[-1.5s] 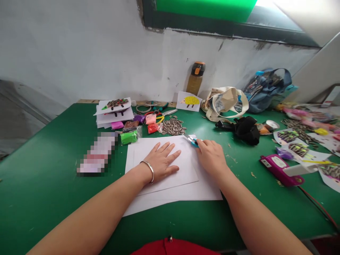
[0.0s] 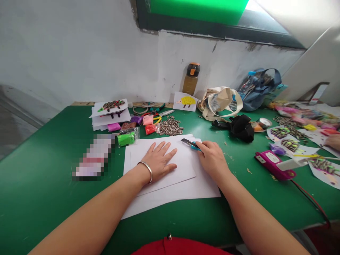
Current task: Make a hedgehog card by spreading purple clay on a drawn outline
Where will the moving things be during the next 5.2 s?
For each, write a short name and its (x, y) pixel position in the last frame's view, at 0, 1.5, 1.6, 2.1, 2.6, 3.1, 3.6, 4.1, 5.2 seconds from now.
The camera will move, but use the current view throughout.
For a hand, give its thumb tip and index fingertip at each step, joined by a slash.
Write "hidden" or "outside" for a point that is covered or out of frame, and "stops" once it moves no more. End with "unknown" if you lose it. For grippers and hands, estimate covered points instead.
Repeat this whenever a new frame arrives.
blue utility knife: (195, 146) (210, 176) (210, 178) (211, 182) (208, 184) (203, 185) (200, 187) (195, 189) (212, 182)
right hand: (201, 151)/(195, 144) (217, 181)/(205, 173) (219, 183)/(207, 174) (218, 187)/(206, 177) (213, 189)/(203, 179) (209, 193)/(200, 180) (207, 195)/(197, 183) (201, 195)/(190, 184) (219, 190)/(213, 178)

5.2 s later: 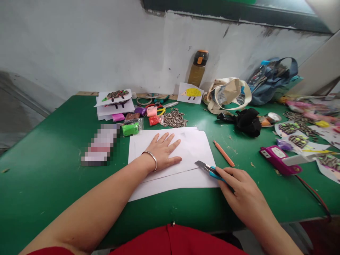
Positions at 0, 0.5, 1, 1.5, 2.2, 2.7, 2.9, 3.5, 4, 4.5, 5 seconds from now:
blue utility knife: (214, 173) (211, 174) (213, 173) (191, 178) (178, 178) (176, 179) (176, 179) (170, 180) (166, 183) (162, 184) (159, 185)
right hand: (220, 180)/(215, 169) (218, 180)/(212, 169) (218, 180)/(211, 168) (199, 183)/(190, 173) (188, 182)/(179, 174) (187, 184)/(177, 175) (186, 184)/(176, 176) (182, 185)/(171, 178) (179, 187)/(166, 179) (175, 189)/(163, 179) (171, 190)/(160, 180)

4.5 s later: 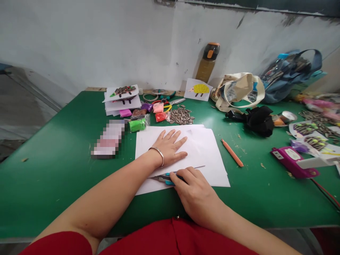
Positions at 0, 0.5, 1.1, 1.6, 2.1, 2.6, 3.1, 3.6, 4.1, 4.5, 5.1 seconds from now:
blue utility knife: (169, 179) (166, 180) (160, 180) (164, 190) (214, 140) (207, 132) (219, 140) stops
white paper sheet for the card: hidden (176, 152) (176, 152) (176, 152) (175, 152) (175, 153) (174, 154) (173, 151) (171, 152) (171, 156) (171, 157)
right hand: (181, 185)/(168, 175) (177, 185)/(165, 175) (172, 186)/(162, 176) (179, 195)/(166, 185) (212, 147)/(211, 140) (204, 136)/(205, 135) (188, 133)/(185, 132) (195, 132)/(191, 134) (188, 131)/(183, 126) (186, 132)/(182, 130) (186, 131)/(182, 131)

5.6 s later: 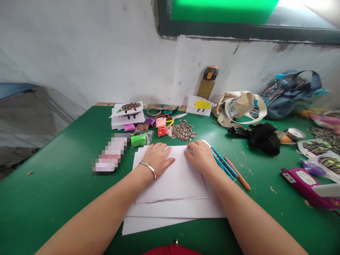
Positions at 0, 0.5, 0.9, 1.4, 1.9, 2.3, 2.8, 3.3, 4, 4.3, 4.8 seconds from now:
white paper sheet for the card: (172, 175) (168, 178) (170, 168) (168, 170) (171, 176) (174, 174) (175, 154) (177, 150) (179, 146) (182, 148) (182, 157)
stack of large white paper: (175, 208) (175, 208) (203, 186) (177, 204) stops
left hand: (173, 158)/(171, 151) (169, 153)/(165, 154) (166, 151)/(164, 152) (168, 153)/(165, 153) (172, 157)/(168, 155) (173, 158)/(173, 151) (160, 141)/(159, 143) (164, 141)/(160, 146) (166, 143)/(160, 146) (160, 131)/(162, 143) (168, 148)/(166, 148)
right hand: (187, 150)/(188, 150) (172, 186)/(170, 163) (154, 218)/(155, 205) (159, 198)/(162, 184) (187, 154)/(187, 154) (192, 146)/(189, 149) (203, 133)/(194, 140) (188, 149)/(187, 148) (192, 145)/(189, 141) (195, 144)/(192, 140) (196, 140)/(191, 136)

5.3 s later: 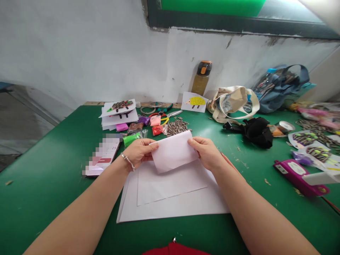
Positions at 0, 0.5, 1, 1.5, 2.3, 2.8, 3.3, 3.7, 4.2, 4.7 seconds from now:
white paper sheet for the card: (174, 152) (173, 156) (171, 149) (169, 147) (171, 145) (173, 179) (171, 168) (175, 176) (172, 158) (176, 156)
left hand: (162, 144)/(159, 147) (164, 148)/(161, 150) (162, 143)/(157, 145) (161, 142)/(157, 145) (163, 141)/(160, 146) (168, 150)/(167, 150) (164, 146)/(160, 147) (167, 150)/(164, 153) (160, 141)/(156, 144) (162, 142)/(158, 145)
right hand: (188, 140)/(185, 144) (186, 141)/(185, 145) (188, 140)/(189, 148) (189, 138)/(189, 149) (182, 146)/(183, 154) (181, 166)/(190, 170) (180, 156)/(182, 163) (181, 160)/(181, 166) (186, 146)/(184, 145) (188, 141)/(189, 146)

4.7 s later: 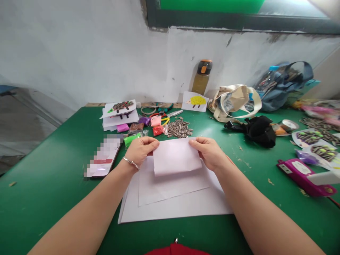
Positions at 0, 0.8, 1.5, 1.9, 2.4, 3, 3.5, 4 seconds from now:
white paper sheet for the card: (176, 156) (178, 160) (179, 156) (173, 170) (166, 158) (168, 149) stops
left hand: (163, 143)/(158, 145) (165, 147)/(160, 149) (164, 147)/(158, 151) (169, 153)/(167, 156) (162, 147)/(159, 151) (161, 140)/(158, 143) stops
right hand: (189, 141)/(190, 146) (188, 143)/(190, 147) (190, 140)/(191, 144) (183, 147)/(187, 153) (182, 152)/(184, 159) (181, 145)/(185, 156) (174, 152)/(178, 164) (165, 167)/(171, 176)

